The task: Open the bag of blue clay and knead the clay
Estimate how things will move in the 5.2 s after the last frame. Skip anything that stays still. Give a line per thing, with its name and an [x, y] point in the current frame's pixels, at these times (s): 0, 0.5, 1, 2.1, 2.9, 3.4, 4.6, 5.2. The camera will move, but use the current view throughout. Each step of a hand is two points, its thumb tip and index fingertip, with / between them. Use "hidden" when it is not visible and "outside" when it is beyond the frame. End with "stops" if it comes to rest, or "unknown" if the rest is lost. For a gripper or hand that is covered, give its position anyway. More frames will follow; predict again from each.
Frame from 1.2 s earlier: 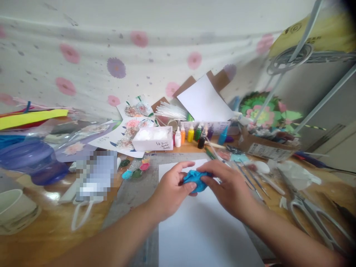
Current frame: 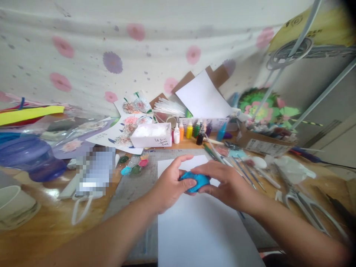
blue clay lump: [195, 182] [194, 170] [195, 173] [190, 183] [195, 175] [190, 173] [190, 170] [193, 174]
left hand: [199, 179]/[192, 158] [183, 161]/[194, 159] [199, 180]/[188, 152] [208, 195]/[203, 159] [196, 172]/[197, 164] [194, 177]/[189, 152] [195, 176]/[201, 164] [196, 174]/[199, 171]
right hand: [198, 190]/[190, 173] [207, 172]/[201, 154] [204, 184]/[200, 156] [195, 184]/[183, 162] [216, 160]/[212, 157] [203, 189]/[195, 167] [189, 187]/[188, 161] [200, 178]/[192, 172]

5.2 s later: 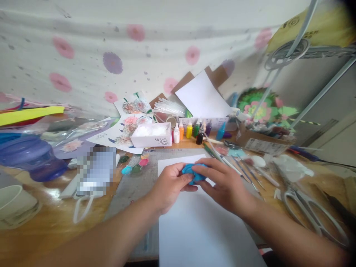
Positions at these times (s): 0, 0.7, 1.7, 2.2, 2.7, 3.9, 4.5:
blue clay lump: [194, 173] [187, 161] [203, 170] [195, 171] [201, 183] outside outside
left hand: [196, 173]/[199, 169] [191, 165]/[197, 165] [201, 177]/[203, 176] [203, 181]/[204, 169] [205, 196]/[211, 179] [143, 266]/[154, 231] [123, 216]/[123, 259]
right hand: [200, 176]/[192, 170] [200, 185]/[186, 167] [215, 160]/[213, 153] [204, 186]/[202, 151] [209, 186]/[198, 171] [239, 179]/[232, 159] [248, 189]/[240, 212]

